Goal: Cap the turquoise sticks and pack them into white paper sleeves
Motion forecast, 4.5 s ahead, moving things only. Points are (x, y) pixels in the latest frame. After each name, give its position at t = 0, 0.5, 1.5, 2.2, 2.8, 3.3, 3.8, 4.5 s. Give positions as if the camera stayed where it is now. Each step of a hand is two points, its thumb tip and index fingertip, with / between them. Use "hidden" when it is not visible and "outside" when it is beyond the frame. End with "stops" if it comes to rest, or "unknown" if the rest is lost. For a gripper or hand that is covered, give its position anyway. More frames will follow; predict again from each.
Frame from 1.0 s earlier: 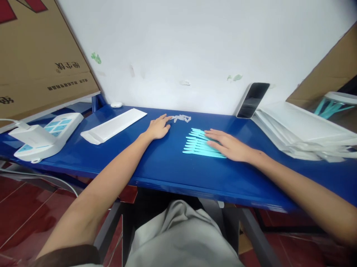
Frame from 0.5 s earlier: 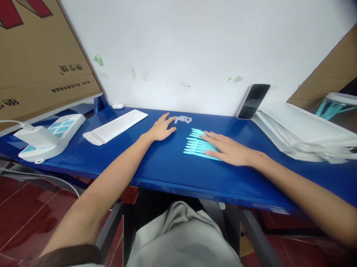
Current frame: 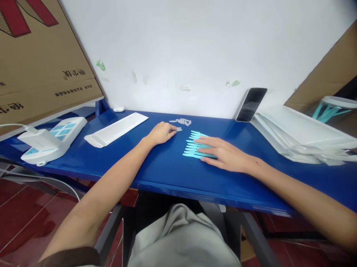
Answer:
turquoise stick: hidden hidden (204, 136) (204, 137) (205, 137) (203, 143) (210, 156) (210, 156)
small translucent cap: (178, 129) (184, 135) (191, 134) (193, 134) (194, 134) (196, 142) (194, 154) (194, 154)
left hand: (176, 132)/(178, 133) (181, 135)/(185, 134) (188, 134)/(191, 135) (190, 134)/(191, 136) (190, 134)/(192, 135) (188, 131)/(187, 132) (183, 136)/(184, 134) (190, 139)/(187, 138)
right hand: (202, 159)/(195, 151) (207, 146)/(202, 147) (214, 139)/(208, 138) (215, 140)/(209, 139) (216, 139)/(210, 138) (208, 147)/(205, 148) (209, 147)/(209, 149) (210, 149)/(213, 150)

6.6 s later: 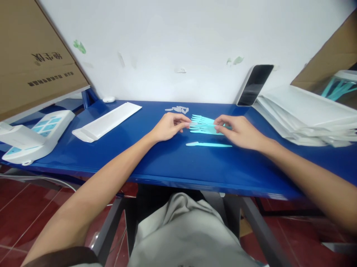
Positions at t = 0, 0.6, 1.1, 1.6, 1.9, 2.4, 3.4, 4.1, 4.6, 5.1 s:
turquoise stick: (210, 145) (210, 145) (210, 145) (201, 146) (200, 145) (210, 146) stops
turquoise stick: (208, 126) (207, 128) (202, 137) (210, 142) stops
small translucent cap: (192, 124) (196, 128) (193, 136) (193, 137) stops
small translucent cap: hidden (166, 119) (166, 119) (166, 119) (166, 119) (166, 120) (189, 125) (196, 127) (191, 135) (192, 135)
left hand: (190, 124)/(191, 125) (196, 127)/(197, 128) (194, 142)/(184, 138) (196, 148)/(193, 149) (195, 134)/(188, 136) (169, 122)/(168, 121) (192, 126)/(190, 127) (199, 130)/(196, 131) (176, 116)/(177, 119) (183, 115)/(187, 111)
right hand: (215, 127)/(214, 129) (213, 128)/(211, 130) (208, 138)/(204, 139) (205, 147)/(208, 150) (203, 146)/(206, 148) (212, 134)/(210, 135) (212, 131)/(213, 133) (212, 128)/(210, 131) (208, 135)/(204, 136) (210, 137)/(205, 137)

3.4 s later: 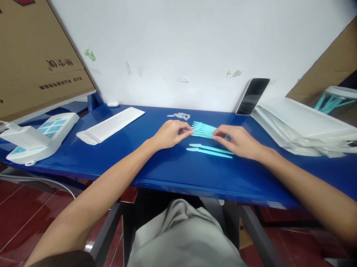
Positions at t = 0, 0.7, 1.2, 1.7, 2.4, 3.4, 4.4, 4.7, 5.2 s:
turquoise stick: (208, 133) (207, 134) (204, 142) (204, 143) (212, 145) stops
turquoise stick: hidden hidden hidden hidden (204, 136) (210, 139) (213, 124) stops
small translucent cap: (191, 131) (198, 133) (193, 141) (193, 141) (195, 144) stops
small translucent cap: hidden hidden hidden hidden hidden (184, 127) (190, 120) (196, 117) (198, 116)
left hand: (194, 133)/(192, 133) (201, 136)/(197, 138) (179, 122)/(179, 125) (185, 121)/(189, 117) (185, 126)/(188, 127) (182, 130)/(188, 126) (191, 113)/(194, 120) (197, 110)/(199, 113) (200, 107)/(203, 112)
right hand: (213, 138)/(214, 140) (213, 135)/(211, 138) (209, 141)/(205, 142) (211, 143)/(206, 144) (212, 140)/(210, 141) (217, 139)/(218, 141) (219, 128)/(216, 130) stops

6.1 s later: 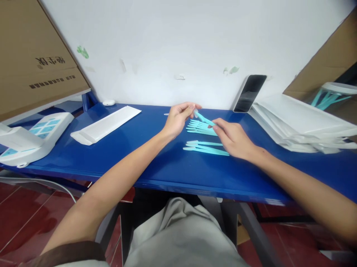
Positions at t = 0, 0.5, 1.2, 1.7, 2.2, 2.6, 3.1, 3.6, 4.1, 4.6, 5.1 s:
turquoise stick: (208, 122) (209, 122) (204, 133) (205, 140) (209, 141) stops
turquoise stick: hidden hidden hidden (199, 132) (202, 133) (204, 130) (207, 124) (207, 124) (207, 125) (207, 126) (203, 137)
small translucent cap: (197, 113) (200, 116) (192, 132) (193, 138) stops
small translucent cap: hidden hidden hidden hidden (164, 111) (182, 108) (191, 118) (193, 121) (193, 122) (197, 123) (190, 134)
left hand: (199, 101)/(200, 112) (202, 107)/(201, 119) (180, 110)/(181, 118) (164, 111)/(163, 120) (164, 109)/(166, 112) (179, 108)/(180, 107) (195, 115)/(192, 119) (193, 119)/(191, 123) (191, 121)/(191, 125) (198, 121)/(196, 126) (172, 116)/(173, 115)
right hand: (213, 127)/(209, 130) (214, 126)/(209, 129) (210, 134)/(203, 133) (210, 136)/(203, 138) (213, 135)/(208, 137) (215, 133)/(213, 134) (215, 126)/(212, 128) (216, 126)/(213, 126) (217, 126)/(214, 127) (211, 129)/(207, 129) (208, 133)/(203, 132)

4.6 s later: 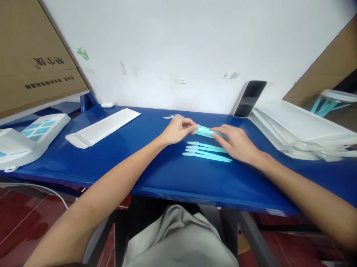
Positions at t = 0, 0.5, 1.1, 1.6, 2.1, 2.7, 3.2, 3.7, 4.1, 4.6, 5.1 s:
turquoise stick: (208, 131) (204, 142) (206, 143) stops
turquoise stick: hidden hidden (202, 134) (205, 136) (206, 133) (208, 128) (208, 129) (207, 139) (210, 142) stops
turquoise stick: hidden hidden hidden hidden hidden hidden hidden (202, 132) (205, 133) (208, 131) (208, 126)
small translucent cap: (198, 128) (190, 138) stops
small translucent cap: hidden (169, 118) (182, 129) (185, 131) (185, 131) (189, 122) (197, 125) (196, 136) stops
small translucent cap: hidden hidden hidden hidden hidden hidden hidden (181, 118) (183, 126) (184, 123) (186, 126)
left hand: (199, 126)/(196, 130) (172, 119)/(173, 118) (179, 131)/(182, 132) (183, 132)/(184, 132) (184, 133)/(185, 132) (190, 122)/(189, 123) (198, 126)/(197, 127) (181, 121)/(183, 117) (183, 122)/(184, 120) (184, 126)/(183, 121) (187, 123)/(187, 125)
right hand: (213, 134)/(208, 134) (209, 138)/(204, 137) (215, 139)/(209, 140) (217, 141)/(212, 139) (217, 135)/(215, 137) (218, 130)/(214, 131) (216, 131)/(212, 133) (212, 135)/(211, 140) (215, 136)/(213, 139) (218, 132)/(215, 133) (220, 127)/(211, 124)

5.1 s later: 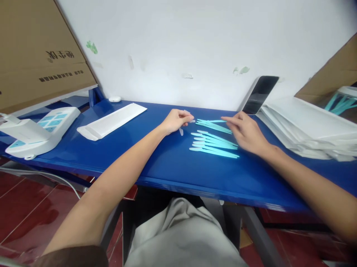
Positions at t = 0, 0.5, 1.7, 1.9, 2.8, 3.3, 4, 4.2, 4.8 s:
turquoise stick: (215, 122) (215, 120) (214, 122) (213, 125) (216, 135) stops
small translucent cap: (192, 121) (195, 120) (200, 120) (200, 123) (200, 128) stops
small translucent cap: (181, 132) (181, 132) (181, 132) (181, 132) (182, 128) (193, 121) (196, 121) (201, 123) (200, 125)
left hand: (194, 118)/(193, 120) (195, 117)/(194, 119) (199, 115)/(200, 113) (183, 111)/(189, 109) (184, 130)/(177, 131) (189, 123)/(190, 123) (192, 121)/(193, 123) (197, 123)/(199, 127) (184, 115)/(189, 111)
right hand: (228, 123)/(218, 119) (230, 123)/(217, 117) (225, 125)/(216, 123) (223, 127)/(217, 127) (224, 132)/(220, 134) (226, 127)/(221, 127) (227, 127)/(221, 126) (225, 127)/(218, 127) (223, 129)/(218, 128)

